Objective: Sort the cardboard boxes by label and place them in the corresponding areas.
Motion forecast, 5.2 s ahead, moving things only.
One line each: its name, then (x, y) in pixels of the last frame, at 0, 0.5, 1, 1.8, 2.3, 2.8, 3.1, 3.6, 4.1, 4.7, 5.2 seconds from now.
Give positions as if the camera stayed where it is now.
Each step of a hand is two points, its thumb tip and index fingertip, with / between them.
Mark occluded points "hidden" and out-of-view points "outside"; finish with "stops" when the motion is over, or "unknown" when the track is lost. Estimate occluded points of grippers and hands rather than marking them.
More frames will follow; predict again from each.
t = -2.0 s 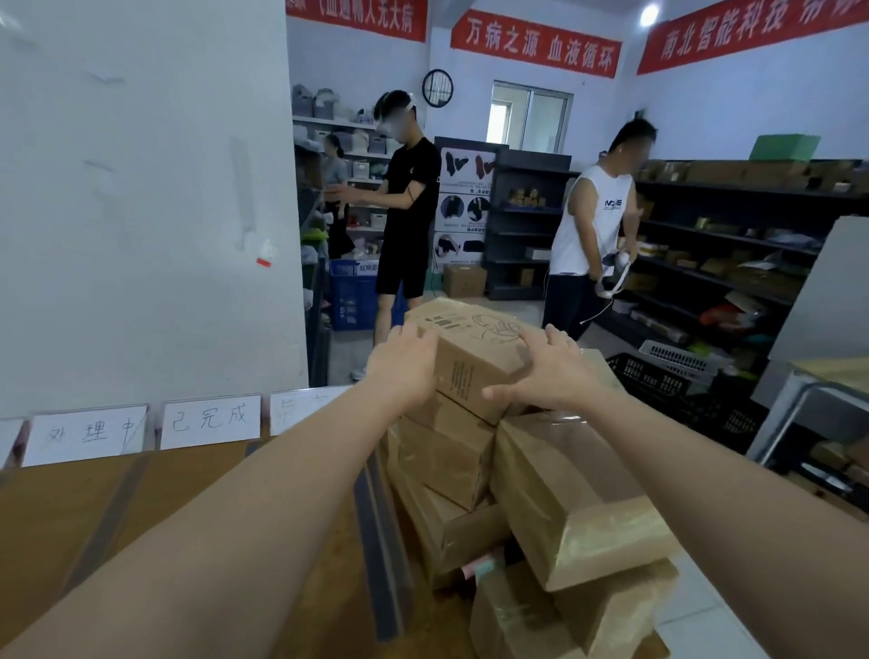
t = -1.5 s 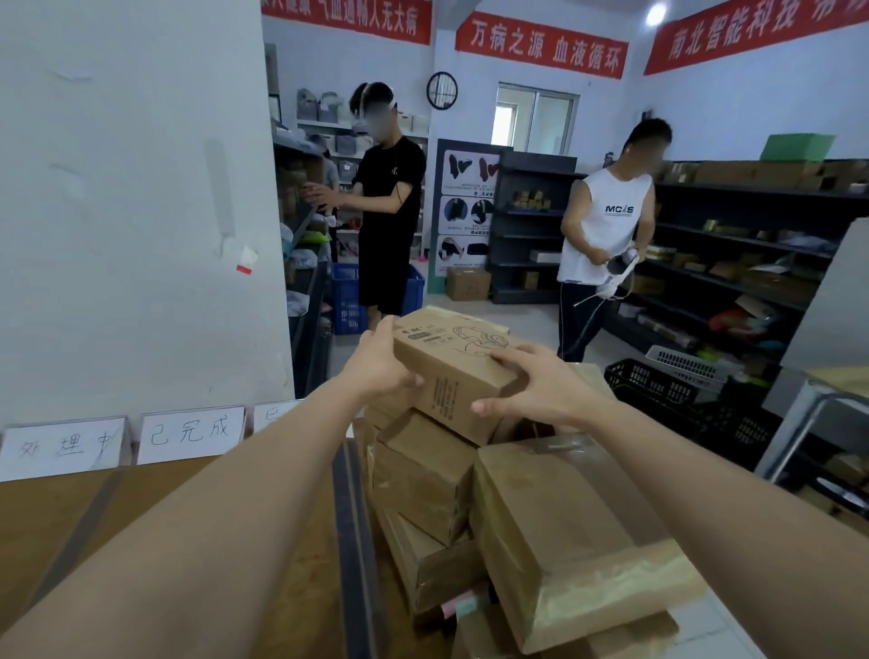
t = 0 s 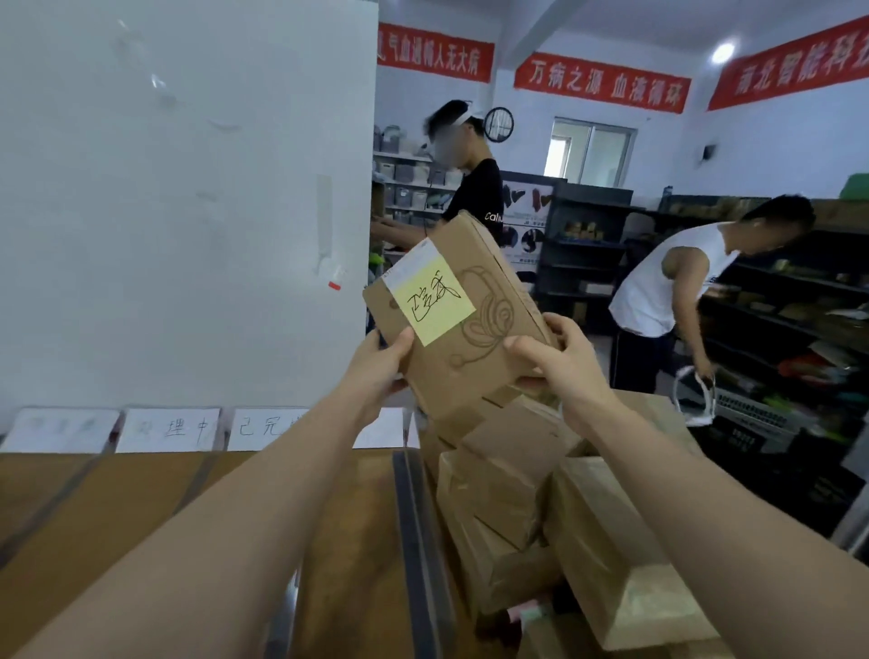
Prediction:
cardboard box with headphone drawing and yellow note: (459, 315) (348, 364) (286, 422) (244, 440) (245, 447) (255, 454) (254, 463) (254, 464) (250, 459) (251, 469) (251, 469)
left hand: (410, 329)/(403, 328) (299, 372)/(311, 371) (231, 435)/(233, 428) (198, 448)/(196, 443) (206, 454)/(208, 452) (216, 468)/(218, 466) (221, 476)/(220, 470) (225, 485)/(220, 477) (230, 479)/(230, 464) (247, 423)/(253, 417) (349, 433)/(349, 421)
right hand: (503, 339)/(537, 316) (401, 376)/(426, 371) (328, 418)/(358, 423) (282, 444)/(291, 446) (278, 450)/(293, 450) (287, 463)/(299, 461) (281, 475)/(293, 472) (282, 484)/(300, 468) (270, 470)/(285, 458) (299, 428)/(314, 409) (407, 437)/(423, 411)

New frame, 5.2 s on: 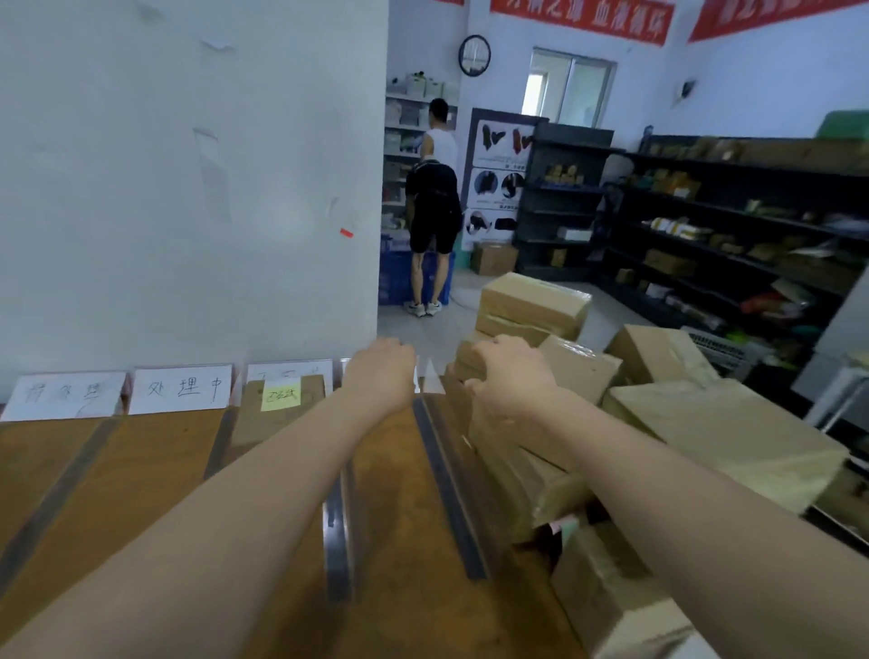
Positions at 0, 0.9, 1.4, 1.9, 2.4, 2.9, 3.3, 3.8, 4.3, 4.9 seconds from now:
long taped cardboard box with green 已完成 note: (726, 442) (708, 461) (734, 469) (726, 458) (746, 362) (684, 360) (622, 360) (421, 342) (295, 395) (281, 483)
left hand: (404, 377)/(401, 366) (632, 486)/(678, 384) (683, 529)/(724, 417) (720, 499)/(681, 402) (694, 313)/(665, 301) (618, 299)/(617, 326) (617, 319)/(579, 336) (392, 356)/(391, 353) (248, 399)/(269, 408) (229, 479)/(231, 484)
right hand: (465, 377)/(473, 352) (714, 410)/(747, 409) (771, 382)/(772, 402) (789, 411)/(792, 418) outside/(843, 329) (772, 307)/(772, 283) (676, 270)/(690, 244) (497, 311)/(521, 293) (348, 368)/(333, 376) (301, 461)/(317, 450)

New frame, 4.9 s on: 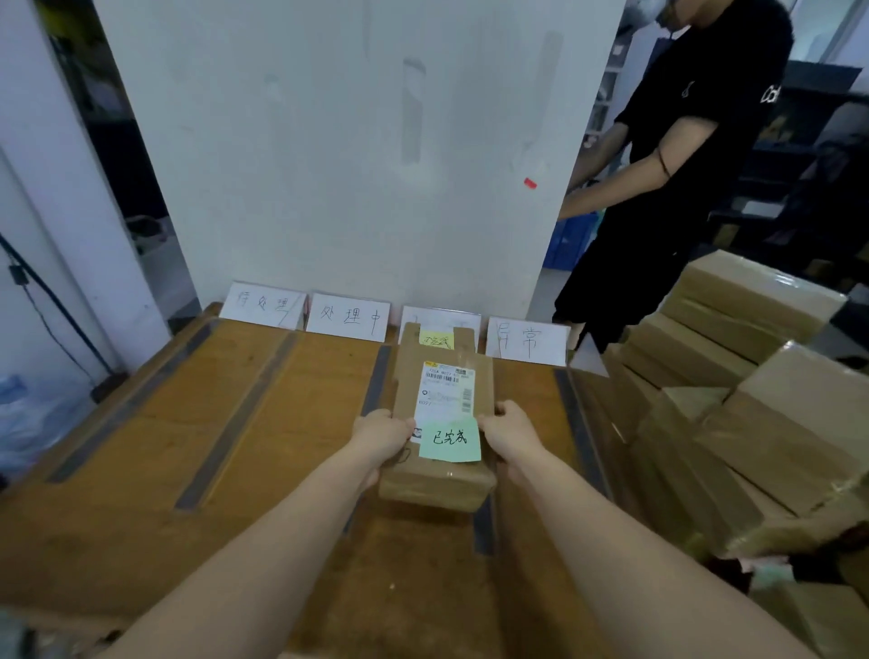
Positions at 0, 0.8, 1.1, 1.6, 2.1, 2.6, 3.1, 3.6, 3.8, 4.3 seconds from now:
long taped cardboard box with green 已完成 note: (441, 428) (434, 455) (433, 456) (433, 451) stops
left hand: (410, 417)/(406, 420) (407, 452)/(396, 442) (404, 456)/(397, 443) (424, 437)/(411, 417) (557, 390)/(550, 368) outside/(855, 432) outside outside outside outside
right hand: (476, 417)/(487, 408) (464, 440)/(476, 431) (463, 441)/(470, 432) (473, 435)/(476, 415) (602, 402)/(609, 377) outside outside outside outside outside

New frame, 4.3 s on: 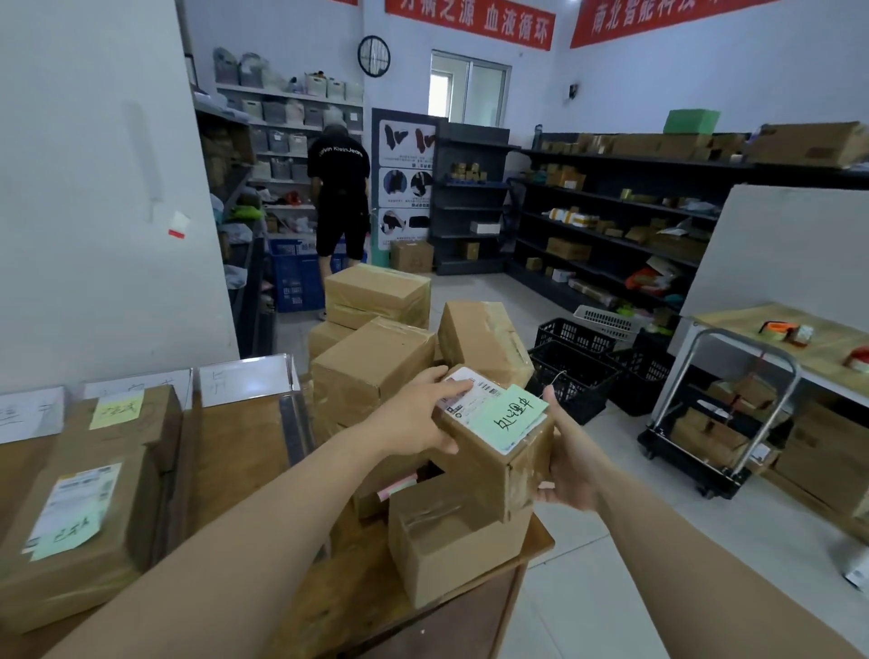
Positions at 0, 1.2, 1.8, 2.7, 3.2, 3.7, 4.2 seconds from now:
small narrow cardboard box with green 处理中 note: (492, 435) (172, 366) outside outside outside outside outside
left hand: (453, 450)/(466, 379) (114, 376)/(145, 354) outside outside outside outside outside
right hand: (540, 388)/(508, 426) (201, 345)/(183, 371) outside outside outside outside outside

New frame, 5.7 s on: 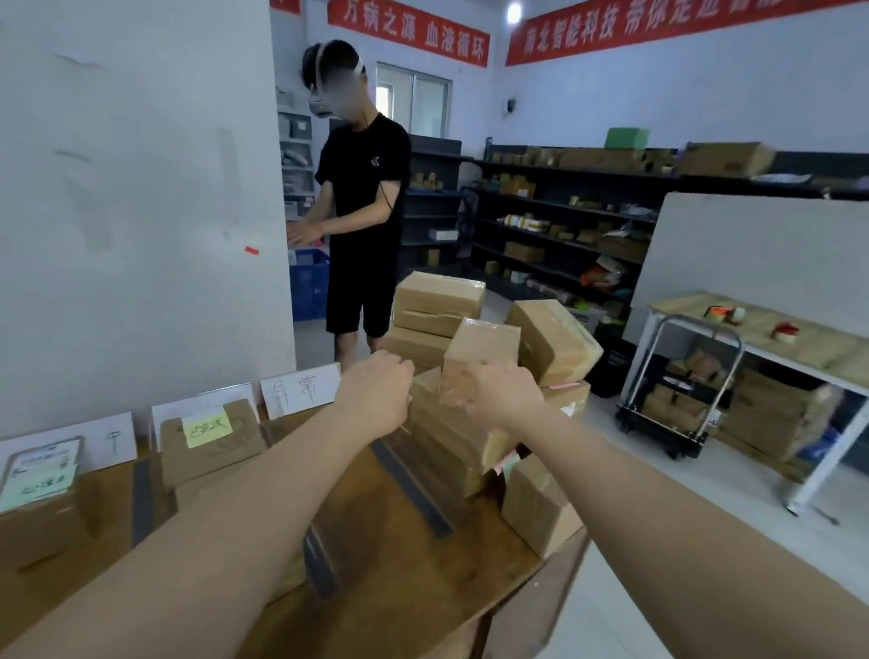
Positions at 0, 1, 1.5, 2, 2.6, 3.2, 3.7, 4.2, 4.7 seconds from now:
medium cardboard box with green 待处理 note: (479, 359) (491, 368) (499, 383) (496, 381) (501, 353) (495, 348) (411, 357) (187, 427) outside
left hand: (412, 385)/(408, 377) (452, 351)/(451, 351) (489, 372)/(464, 392) (467, 385)/(457, 388) (470, 344)/(472, 363) (474, 352)/(466, 337) (388, 359)/(382, 363) (126, 449)/(146, 449) outside
right hand: (459, 397)/(463, 375) (492, 347)/(514, 347) (488, 358)/(512, 350) (493, 380)/(505, 350) (546, 342)/(521, 354) (537, 319)/(511, 339) (436, 339)/(436, 338) (224, 390)/(233, 392) outside

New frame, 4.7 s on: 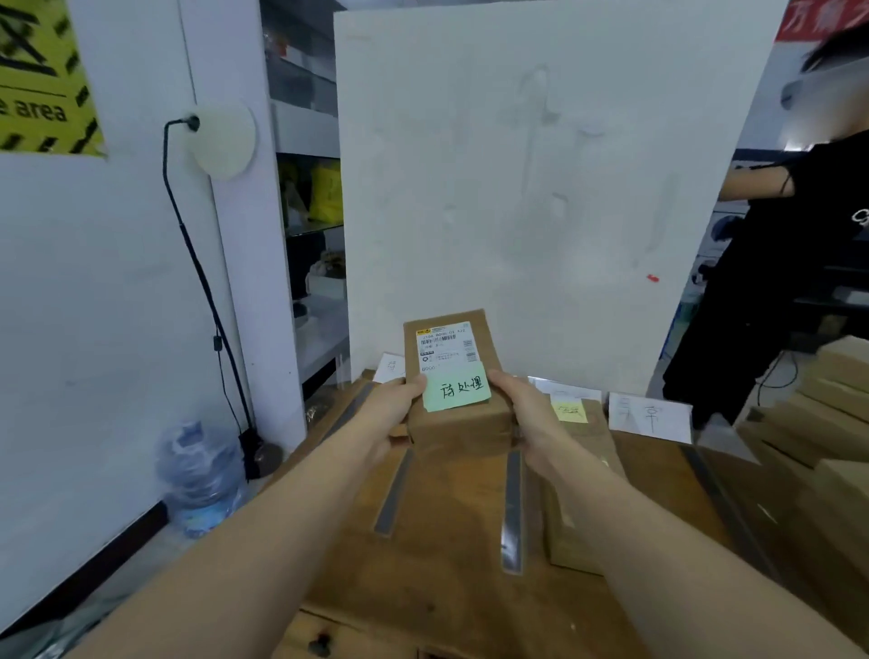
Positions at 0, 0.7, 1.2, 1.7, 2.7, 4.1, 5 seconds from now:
medium cardboard box with green 待处理 note: (456, 383) (397, 366) (393, 375) (400, 395) (399, 410) (402, 391) (402, 391)
left hand: (423, 375)/(432, 381) (361, 346)/(364, 351) (357, 352)/(360, 357) (368, 369)/(373, 372) (373, 381)/(377, 383) (396, 368)/(399, 364) (676, 504)/(670, 488)
right hand: (481, 368)/(482, 376) (406, 344)/(411, 353) (390, 353)/(398, 360) (401, 373)/(402, 380) (407, 387)/(405, 396) (427, 398)/(440, 388) (732, 570)/(767, 551)

